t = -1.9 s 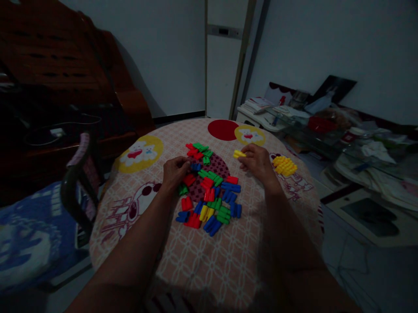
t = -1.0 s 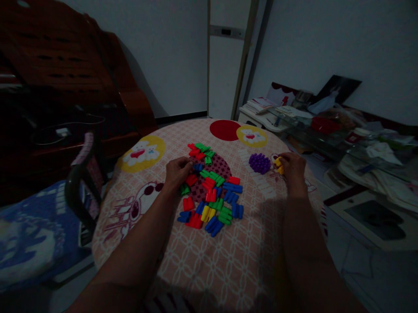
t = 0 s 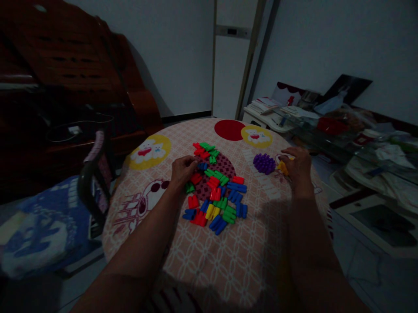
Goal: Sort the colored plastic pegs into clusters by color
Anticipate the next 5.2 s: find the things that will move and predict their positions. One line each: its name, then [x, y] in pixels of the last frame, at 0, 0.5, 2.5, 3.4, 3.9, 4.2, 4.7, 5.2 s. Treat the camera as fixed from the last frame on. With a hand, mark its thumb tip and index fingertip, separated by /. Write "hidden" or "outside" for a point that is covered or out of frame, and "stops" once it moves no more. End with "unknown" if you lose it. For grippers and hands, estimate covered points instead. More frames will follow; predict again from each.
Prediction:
yellow plastic peg block: [212, 212] [211, 210] [292, 174] [290, 174] hidden hidden hidden hidden
left hand: [197, 163]/[199, 163] [195, 163]/[198, 162] [196, 162]/[198, 163] [196, 162]/[198, 163] [193, 162]/[196, 162] [190, 161]/[193, 161] [193, 165]/[194, 165] [210, 185]/[212, 175]
right hand: [281, 156]/[278, 153] [208, 217]/[212, 208] [293, 171]/[297, 169] [285, 178]/[291, 180] unknown

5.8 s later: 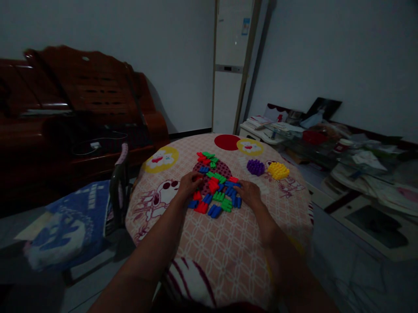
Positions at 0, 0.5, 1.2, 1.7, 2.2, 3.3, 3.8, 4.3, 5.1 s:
blue plastic peg block: [234, 185] [238, 183] [236, 185] [229, 188] [272, 176] [284, 181] [283, 185] stops
blue plastic peg block: hidden hidden hidden hidden [206, 176] [216, 179] [223, 181] [289, 174] [291, 183]
left hand: [202, 180]/[204, 176] [197, 179]/[203, 176] [215, 187]/[216, 181] [227, 186]/[229, 185] [207, 175]/[208, 173] [215, 179]/[217, 174] [222, 186]/[220, 181] [205, 174]/[205, 171] [205, 175]/[206, 173]
right hand: [236, 186]/[237, 184] [239, 187]/[241, 185] [240, 187]/[243, 188] [229, 191]/[229, 188] [271, 176]/[271, 177] [283, 182]/[287, 176] [224, 186]/[219, 182] [288, 177]/[290, 174] [292, 188]/[291, 182]

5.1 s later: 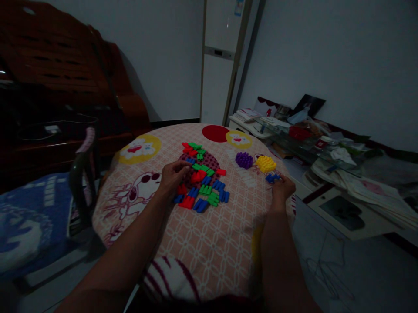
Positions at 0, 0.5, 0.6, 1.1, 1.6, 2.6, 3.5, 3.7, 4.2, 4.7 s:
blue plastic peg block: [219, 186] [219, 186] [219, 186] [221, 185] [241, 182] [278, 177] [276, 178] [276, 178] [276, 178] hidden
blue plastic peg block: [224, 197] [224, 197] [224, 197] [224, 197] [224, 197] [224, 197] [250, 181] [275, 194] [275, 183] [276, 182]
right hand: [277, 181]/[277, 175] [279, 176]/[277, 171] [266, 171]/[264, 168] [220, 189]/[214, 180] unknown

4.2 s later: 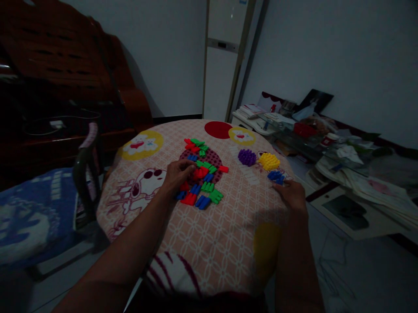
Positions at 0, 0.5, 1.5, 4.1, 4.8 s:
right hand: [274, 184]/[281, 183] [275, 183]/[281, 185] [279, 183]/[282, 184] [275, 185]/[275, 184] [275, 185]/[273, 187]

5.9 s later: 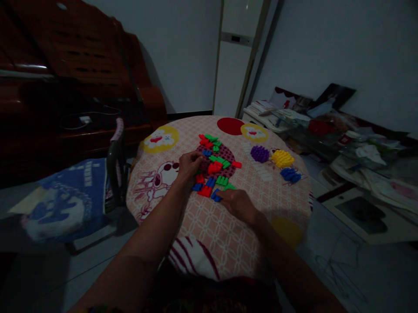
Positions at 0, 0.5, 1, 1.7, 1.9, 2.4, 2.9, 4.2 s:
blue plastic peg block: [217, 196] [286, 173] [290, 175] [292, 177] [292, 177] [291, 178] [291, 178] hidden
blue plastic peg block: [210, 183] [210, 183] [210, 183] [210, 183] [210, 183] [210, 183] [210, 183] [269, 161]
right hand: [220, 202]/[215, 197] [281, 178]/[277, 177] [289, 182]/[288, 179] [290, 182]/[288, 181] [291, 182]/[289, 181] [295, 185]/[294, 182] [228, 182]/[225, 184] [267, 163]/[266, 159]

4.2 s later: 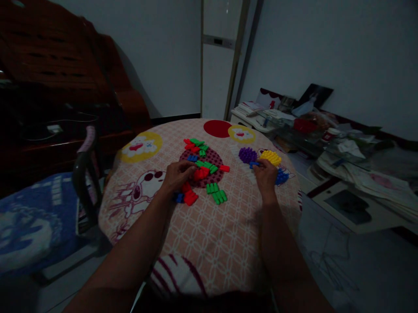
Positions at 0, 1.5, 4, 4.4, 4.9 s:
blue plastic peg block: [193, 158] [193, 158] [288, 180] [287, 180] [283, 179]
left hand: [196, 168]/[197, 168] [179, 161]/[182, 157] [226, 184]/[229, 180] [225, 181]/[228, 177] [177, 162]/[178, 163]
right hand: [255, 165]/[254, 161] [240, 171]/[241, 176] [289, 183]/[288, 179] [287, 182]/[285, 177] unknown

